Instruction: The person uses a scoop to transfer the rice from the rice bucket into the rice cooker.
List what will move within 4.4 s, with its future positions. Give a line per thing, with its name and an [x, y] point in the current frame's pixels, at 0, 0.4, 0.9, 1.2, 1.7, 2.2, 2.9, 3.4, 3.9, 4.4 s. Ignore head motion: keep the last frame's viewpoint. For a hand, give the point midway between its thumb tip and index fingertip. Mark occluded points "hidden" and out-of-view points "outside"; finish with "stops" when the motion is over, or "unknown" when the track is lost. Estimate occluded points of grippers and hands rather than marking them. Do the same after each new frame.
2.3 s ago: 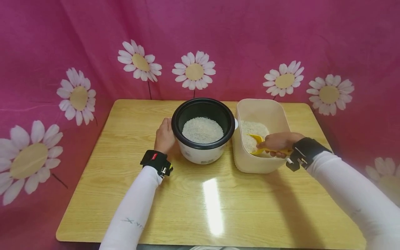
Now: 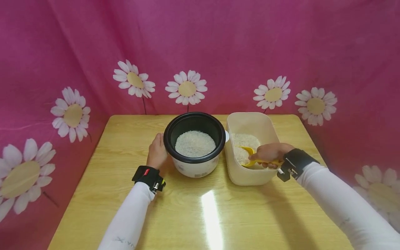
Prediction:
yellow plastic rice scoop: [248, 156] [248, 156] [248, 155] [248, 154] [248, 150] [249, 146] [249, 143] [250, 141] stops
right hand: [256, 160] [256, 160] [255, 160] [255, 158] [255, 156] [254, 154] [254, 150] [254, 148] stops

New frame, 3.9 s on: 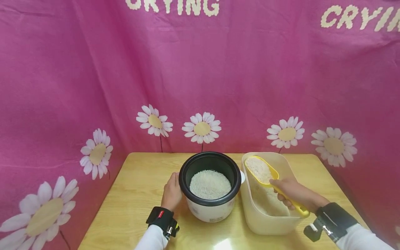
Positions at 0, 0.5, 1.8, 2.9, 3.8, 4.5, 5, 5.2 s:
yellow plastic rice scoop: [267, 178] [268, 175] [268, 168] [245, 164] [230, 170] [227, 171] stops
right hand: [271, 184] [273, 184] [272, 178] [251, 177] [239, 182] [236, 184] stops

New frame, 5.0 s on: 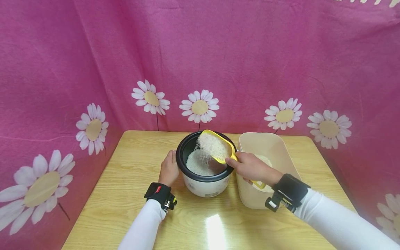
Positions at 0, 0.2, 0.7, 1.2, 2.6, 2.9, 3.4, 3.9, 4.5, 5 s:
yellow plastic rice scoop: [224, 152] [224, 152] [225, 150] [226, 149] [226, 144] [226, 143] [226, 142] [233, 139] [259, 139] [270, 154]
right hand: [231, 163] [231, 163] [232, 161] [233, 158] [237, 154] [237, 153] [239, 151] [241, 149] [263, 148] [276, 164]

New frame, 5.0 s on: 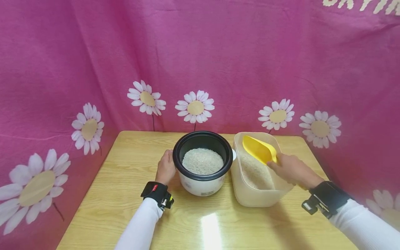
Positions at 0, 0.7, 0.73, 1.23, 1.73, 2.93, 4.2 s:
yellow plastic rice scoop: [264, 153] [261, 156] [261, 156] [264, 156] [263, 163] hidden [252, 169]
right hand: [270, 163] [270, 164] [270, 164] [272, 166] [271, 174] unknown

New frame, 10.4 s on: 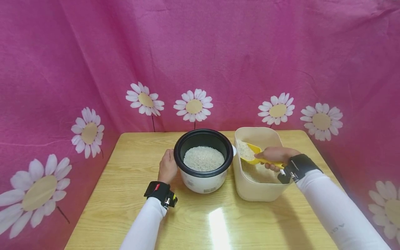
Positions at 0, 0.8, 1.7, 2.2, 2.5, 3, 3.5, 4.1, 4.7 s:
yellow plastic rice scoop: [254, 155] [256, 152] [262, 148] [264, 147] [265, 146] [264, 145] [254, 144] [231, 147] [221, 151]
right hand: [258, 160] [261, 159] [267, 157] [268, 157] [269, 155] [269, 154] [258, 156] [239, 159] [229, 160]

